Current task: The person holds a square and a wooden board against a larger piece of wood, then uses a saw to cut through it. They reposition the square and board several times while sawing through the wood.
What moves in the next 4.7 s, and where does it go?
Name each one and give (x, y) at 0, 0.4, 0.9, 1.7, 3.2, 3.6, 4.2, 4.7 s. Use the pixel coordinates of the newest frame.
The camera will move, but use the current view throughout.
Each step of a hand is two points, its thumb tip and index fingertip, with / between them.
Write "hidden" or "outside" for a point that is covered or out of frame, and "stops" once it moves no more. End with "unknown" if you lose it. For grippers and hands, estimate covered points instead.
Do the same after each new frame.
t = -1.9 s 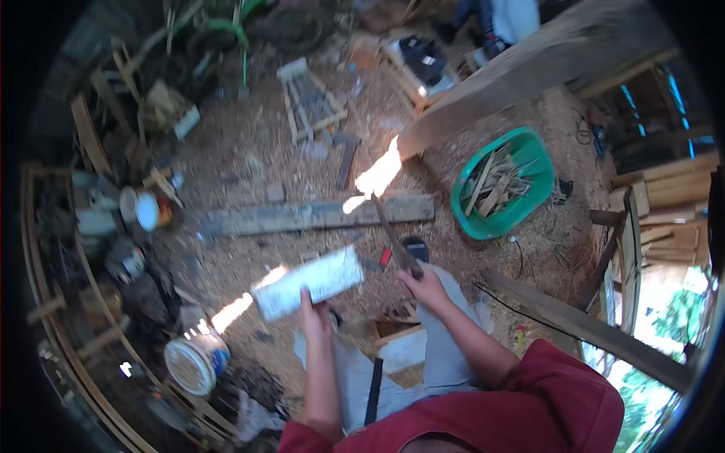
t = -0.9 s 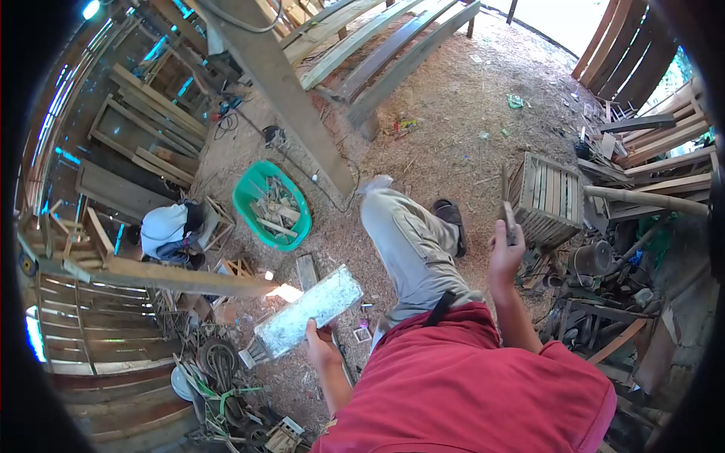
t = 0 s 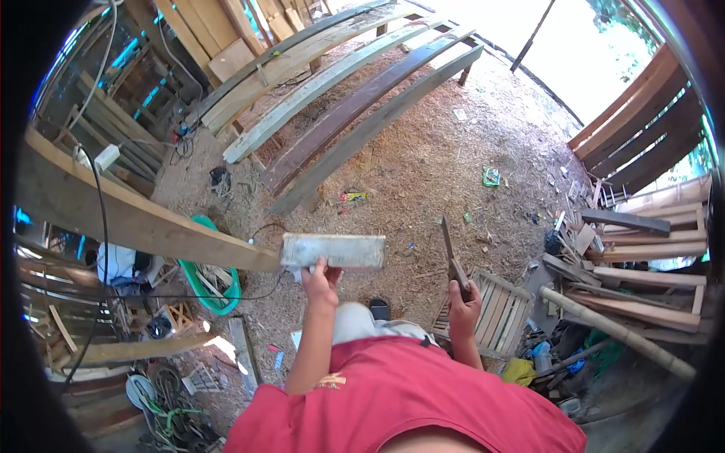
short white-painted wooden board: (333, 251) (315, 179) (305, 156) (303, 143) stops
hand saw with dark handle: (452, 259) (415, 181) (370, 103) (340, 65) (300, 114) stops
left hand: (321, 257)/(316, 254) (312, 188)/(313, 188) (307, 160)/(309, 160) (316, 131)/(293, 139) (290, 134)/(292, 145) stops
right hand: (453, 282)/(454, 291) (428, 196)/(432, 204) (383, 105)/(386, 107) (352, 63)/(358, 62) (313, 102)/(320, 103) stops

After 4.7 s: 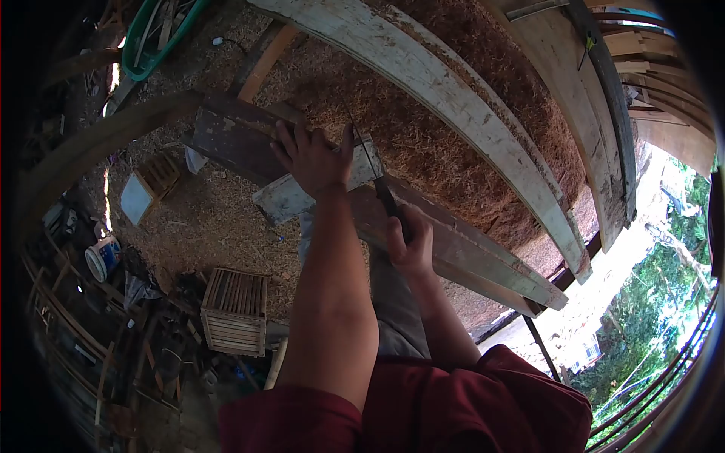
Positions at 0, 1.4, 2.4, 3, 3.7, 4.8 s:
hand saw with dark handle: (372, 168) (372, 168) (377, 170) (387, 185) (381, 184) (383, 180)
left hand: (348, 129)/(321, 136) (346, 128)/(322, 139) (332, 131)/(322, 137) (330, 131)/(321, 137) (331, 131)/(322, 138) (336, 130)/(323, 138)
right hand: (392, 218)/(400, 226) (394, 220)/(399, 229) (399, 222)/(402, 185) (408, 241)/(411, 204) (406, 243)/(408, 206) (405, 234)/(408, 202)

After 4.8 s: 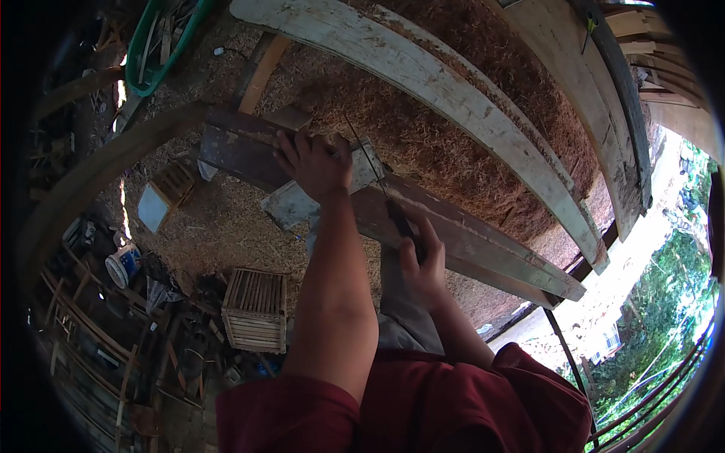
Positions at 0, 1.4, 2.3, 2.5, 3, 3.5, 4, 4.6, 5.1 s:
hand saw with dark handle: (379, 183) (382, 186) (370, 166) (381, 181) (373, 168) (388, 193) (369, 162) (383, 188) (371, 168)
right hand: (403, 236)/(406, 203) (402, 242)/(406, 208) (389, 215)/(392, 183) (405, 238)/(408, 204) (395, 224)/(398, 192) (411, 244)/(414, 209) (393, 214)/(394, 182) (403, 237)/(407, 205) (388, 217)/(390, 187)

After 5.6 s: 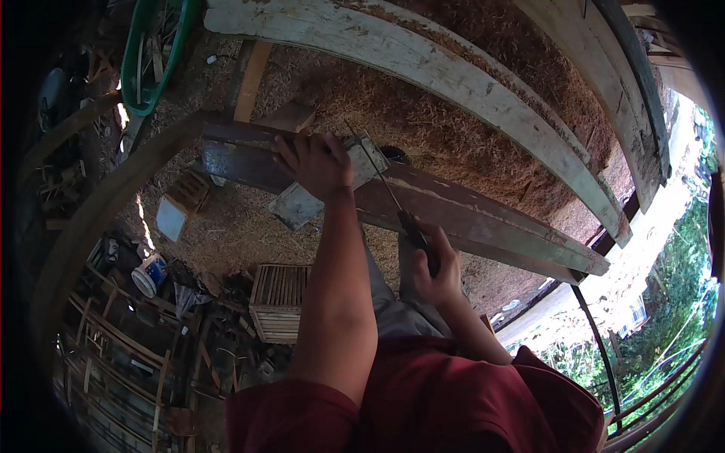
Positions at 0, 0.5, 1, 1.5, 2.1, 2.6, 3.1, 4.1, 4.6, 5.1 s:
short white-painted wooden board: (330, 183) (328, 183) (328, 183) (328, 180) (327, 187) (323, 189) (327, 199) (326, 193) stops
hand saw with dark handle: (392, 195) (372, 170) (376, 174) (388, 187) (369, 162) (368, 165) (359, 169) (365, 182) (346, 149) (382, 183)
left hand: (326, 134)/(318, 135) (328, 133)/(318, 135) (326, 134)/(317, 137) (327, 132)/(317, 134) (326, 131)/(316, 135) (323, 133)/(308, 130) (315, 144)/(277, 142) (301, 142)/(264, 156) stops
right hand: (415, 249)/(416, 216) (398, 221)/(399, 193) (400, 228)/(402, 202) (414, 242)/(417, 215) (387, 203)/(390, 181) (394, 197)/(395, 181) (388, 190)/(397, 184) (396, 210)/(411, 223) (379, 173)/(387, 189) (412, 220)/(422, 230)

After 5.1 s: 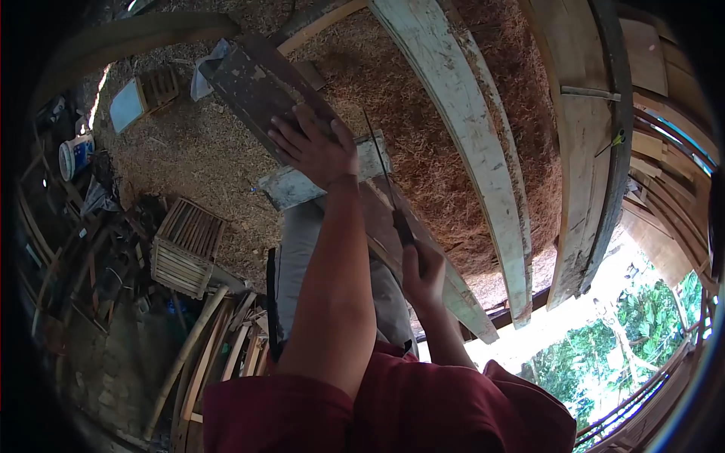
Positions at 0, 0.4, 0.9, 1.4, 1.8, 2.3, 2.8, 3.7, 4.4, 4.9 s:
hand saw with dark handle: (393, 198) (392, 194) (386, 171) (379, 151) (376, 144) (377, 145) (382, 165) (389, 191) (384, 154) (385, 174)
right hand: (407, 243)/(405, 253) (409, 249)/(411, 263) (400, 222)/(399, 230) (392, 201)/(392, 214) (392, 188)/(390, 197) (391, 198)/(388, 206) (396, 206)/(392, 211) (401, 242)/(402, 254) (392, 199)/(393, 209) (395, 231)/(394, 240)

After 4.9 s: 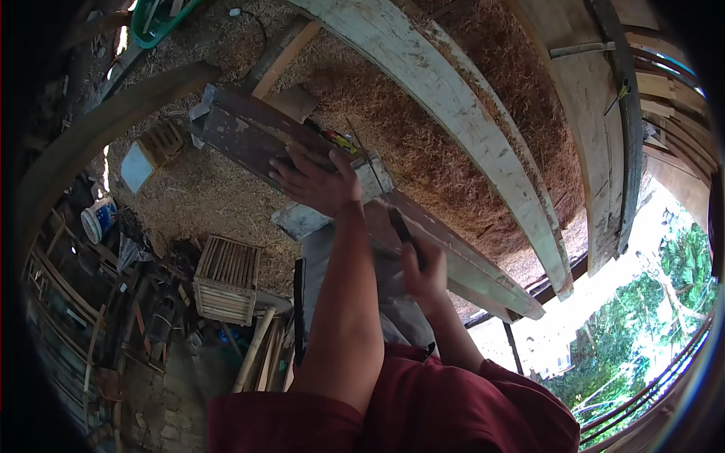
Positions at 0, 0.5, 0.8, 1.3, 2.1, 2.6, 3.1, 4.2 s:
hand saw with dark handle: (383, 194) (395, 206) (379, 185) (401, 222) (394, 215) (396, 220) (383, 189) (399, 226)
right hand: (403, 248)/(406, 256) (413, 253)/(414, 259) (396, 235)/(400, 246) (413, 269)/(415, 274) (410, 263)/(411, 269) (412, 269)/(417, 277) (398, 235)/(402, 240) (418, 277)/(419, 279)

